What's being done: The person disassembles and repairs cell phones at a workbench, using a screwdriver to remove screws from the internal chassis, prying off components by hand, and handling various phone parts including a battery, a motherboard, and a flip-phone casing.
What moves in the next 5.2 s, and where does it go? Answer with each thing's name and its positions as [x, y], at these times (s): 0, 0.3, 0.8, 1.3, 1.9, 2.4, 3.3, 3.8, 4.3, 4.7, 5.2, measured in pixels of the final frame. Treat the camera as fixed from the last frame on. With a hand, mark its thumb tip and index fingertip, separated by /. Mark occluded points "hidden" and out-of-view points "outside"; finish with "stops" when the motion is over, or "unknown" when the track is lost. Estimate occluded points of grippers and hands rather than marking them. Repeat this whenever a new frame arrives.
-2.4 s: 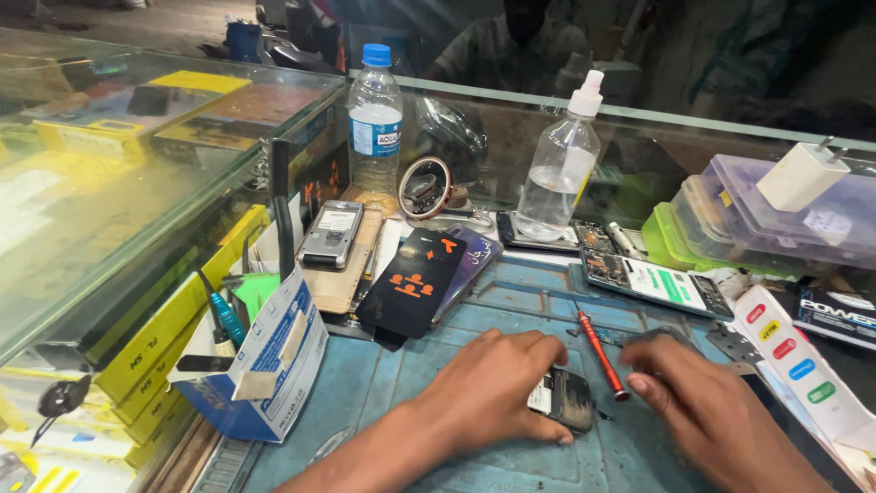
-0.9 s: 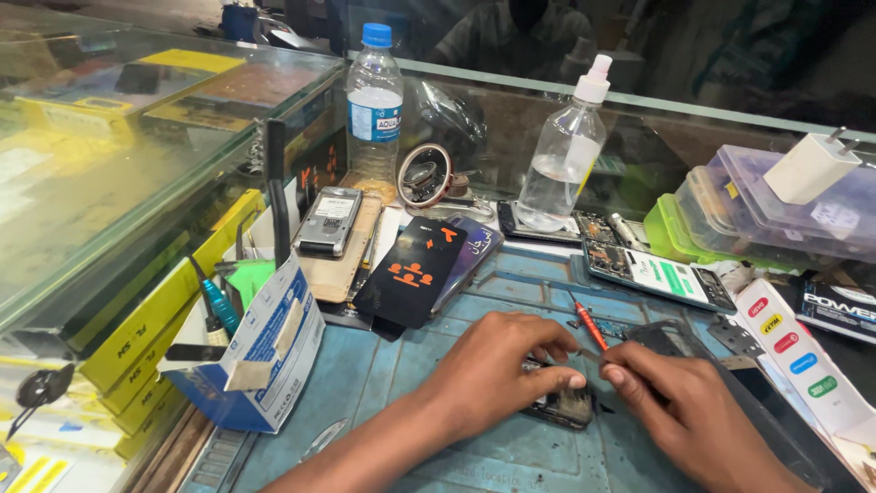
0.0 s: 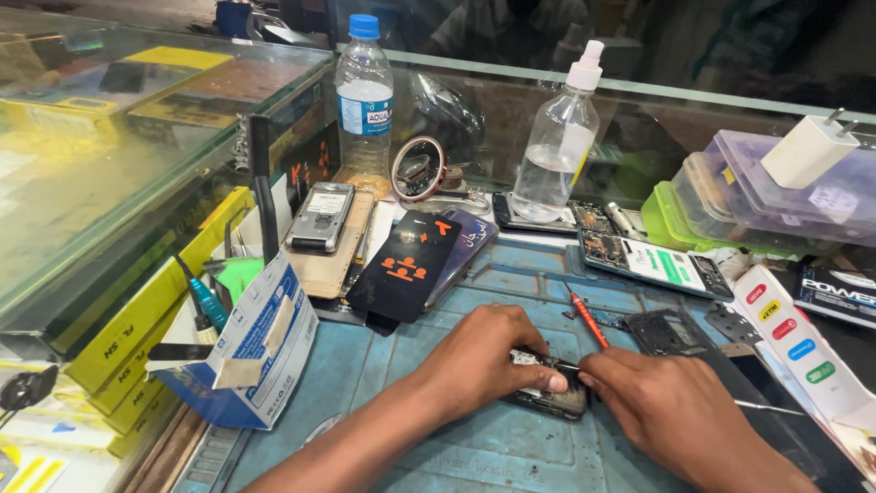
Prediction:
small black phone with open back: [550, 388] [546, 383] [548, 388] [546, 386] [550, 403] [550, 403] [558, 413] [540, 406] [598, 461] outside [603, 482]
red screwdriver: [593, 326] [593, 326] [593, 326] [593, 326] [593, 326] [593, 326] [593, 326] [600, 350] outside outside outside
thin metal pry tool: [564, 366] [559, 362] [562, 364] [571, 365] [603, 337] [607, 329] [636, 344] [651, 368] [673, 400] stops
left hand: [562, 392]/[542, 356] [560, 390]/[541, 356] [562, 395]/[538, 359] [562, 396]/[537, 358] [541, 322]/[539, 323] [540, 377]/[536, 375] [545, 391]/[544, 379] [508, 450]/[512, 338] outside/[592, 438] outside outside/[626, 476]
right hand: [590, 388]/[585, 367] [608, 392]/[589, 369] [617, 399]/[593, 372] [611, 397]/[586, 364] [633, 374]/[621, 341] [617, 355]/[618, 334] [645, 345]/[663, 345] [579, 360]/[550, 287] outside/[741, 481] [702, 468]/[677, 453] [672, 469]/[669, 461]

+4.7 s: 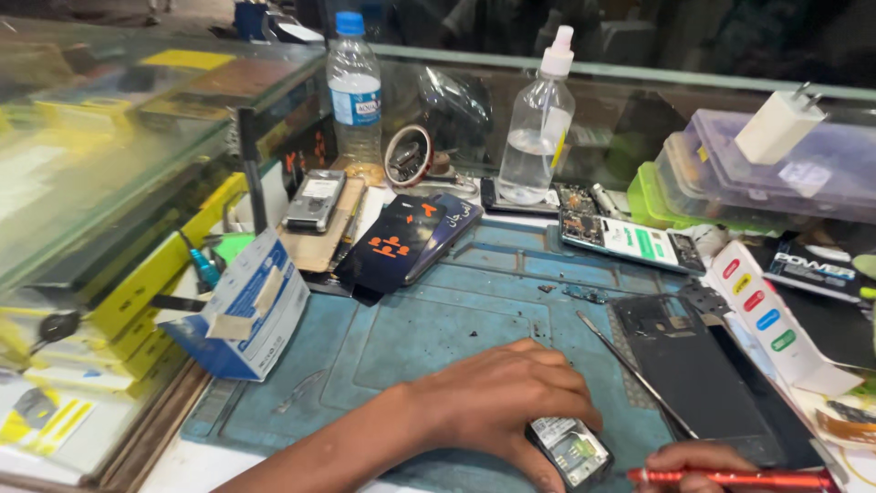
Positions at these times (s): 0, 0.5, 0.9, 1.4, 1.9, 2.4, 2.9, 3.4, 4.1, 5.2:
small black phone with open back: [558, 437] [551, 427] [550, 424] [554, 441] [558, 461] [552, 456] [550, 452] [556, 464] [549, 424] [540, 406]
red screwdriver: [719, 479] [698, 461] [680, 446] [657, 426] [590, 431] [597, 400] [603, 413] [609, 453] [461, 331] [452, 363]
left hand: outside/[589, 432] [534, 469]/[568, 419] [534, 466]/[565, 417] [560, 456]/[606, 387] [583, 470]/[593, 441] [597, 457]/[586, 441] [584, 450]/[582, 422] [598, 469]/[615, 441] [473, 365]/[493, 348] [462, 385]/[475, 368]
right hand: [666, 432]/[648, 421] [646, 438]/[646, 433] [649, 449]/[652, 442] [638, 469]/[628, 448] [670, 343]/[624, 371] [598, 373]/[610, 355] [619, 444]/[589, 388] [671, 442]/[617, 399] [639, 457]/[621, 371] [556, 456]/[581, 378]

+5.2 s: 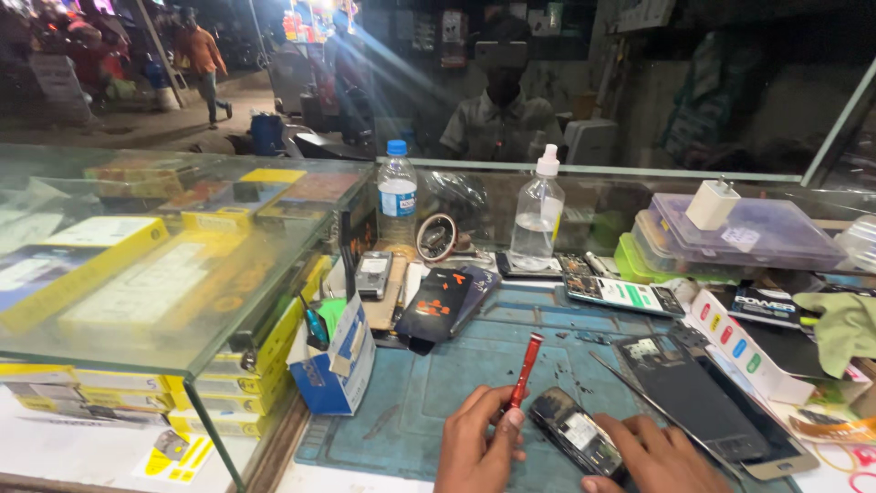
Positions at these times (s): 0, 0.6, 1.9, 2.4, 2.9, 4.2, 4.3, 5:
small black phone with open back: [576, 433] hidden [430, 272] stops
red screwdriver: [523, 379] [471, 364] [626, 438] [722, 408] [731, 418] [664, 387] [665, 393] [684, 416]
silver flip phone: [372, 273] [372, 273] [372, 273] [581, 431] [571, 385] [594, 360] [594, 361] [611, 375]
left hand: [520, 408]/[527, 396] [474, 389]/[474, 370] [604, 471]/[599, 394] [570, 462]/[587, 385] [556, 348]/[550, 387] [568, 356]/[593, 334] [569, 353]/[596, 332] [604, 412]/[586, 383]
right hand: [596, 473]/[606, 406] [420, 271]/[437, 269] [648, 421]/[642, 403] [739, 388]/[714, 367] [743, 385]/[708, 372] [634, 402]/[632, 366] [640, 404]/[636, 368] [680, 432]/[664, 385]

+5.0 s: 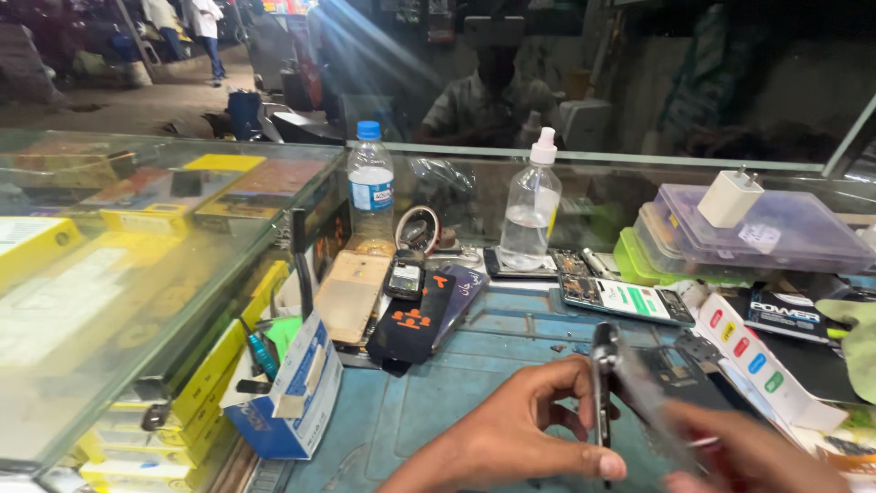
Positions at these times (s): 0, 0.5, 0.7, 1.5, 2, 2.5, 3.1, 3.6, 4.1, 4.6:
red screwdriver: [705, 446] hidden hidden hidden [722, 439] [748, 395] [714, 403] [713, 408] [658, 425] [616, 438]
silver flip phone: [619, 394] [640, 389] [650, 378] [608, 355] [618, 365] [617, 376] [615, 376] [611, 372] [544, 380] [593, 386]
left hand: [622, 472]/[596, 426] [588, 460]/[648, 422] [606, 469]/[643, 429] [603, 441]/[624, 381] [597, 451]/[617, 392] [557, 370]/[586, 384] [501, 338]/[577, 367] [503, 334]/[582, 396] [477, 327]/[577, 373] [628, 419]/[591, 336]
right hand: [699, 465]/[681, 409] [771, 316]/[749, 313] [770, 368]/[737, 369] [648, 468]/[599, 405] [662, 420]/[683, 355] [691, 371]/[710, 348] [670, 410]/[697, 343] [681, 434]/[685, 370] [609, 434]/[586, 390] [592, 441]/[602, 405]

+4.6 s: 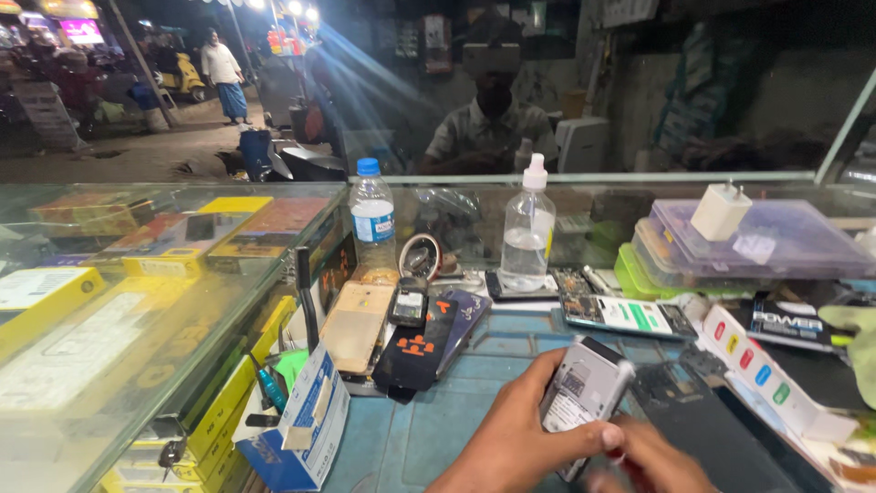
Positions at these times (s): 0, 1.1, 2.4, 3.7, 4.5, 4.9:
red screwdriver: [616, 456] outside [648, 437] [639, 443] [645, 445] [642, 433]
silver flip phone: [583, 404] outside stops
left hand: [615, 437]/[580, 354] outside/[594, 467] [618, 458]/[616, 394] [641, 468]/[643, 453] [635, 446]/[653, 445] [631, 447]/[648, 434]
right hand: [592, 460]/[601, 422] outside [656, 421]/[659, 422] [630, 408]/[652, 397] [668, 426]/[651, 402] [644, 398]/[664, 386]

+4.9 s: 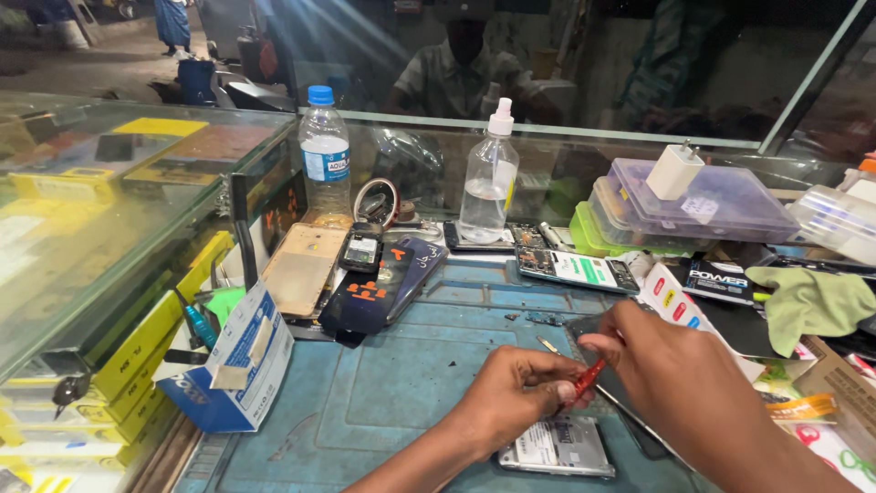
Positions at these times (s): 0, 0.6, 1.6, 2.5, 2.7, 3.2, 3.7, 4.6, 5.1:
red screwdriver: [584, 381] [584, 372] [581, 384] [609, 390] [608, 388] [606, 387] [605, 389] [602, 374] [598, 368]
left hand: [573, 394]/[589, 382] [582, 391]/[588, 377] [573, 395]/[593, 384] [534, 328]/[541, 321] [538, 328]/[543, 323] [545, 334]/[559, 335] [552, 338]/[571, 338] [598, 385]/[610, 378] [597, 391]/[598, 371]
right hand: [590, 348]/[609, 337] [587, 359]/[602, 346] [595, 377]/[572, 347] [641, 380]/[635, 363] [643, 375]/[636, 359] [636, 377]/[629, 357] [632, 381]/[627, 361] [605, 354]/[603, 324] [604, 356]/[596, 334]

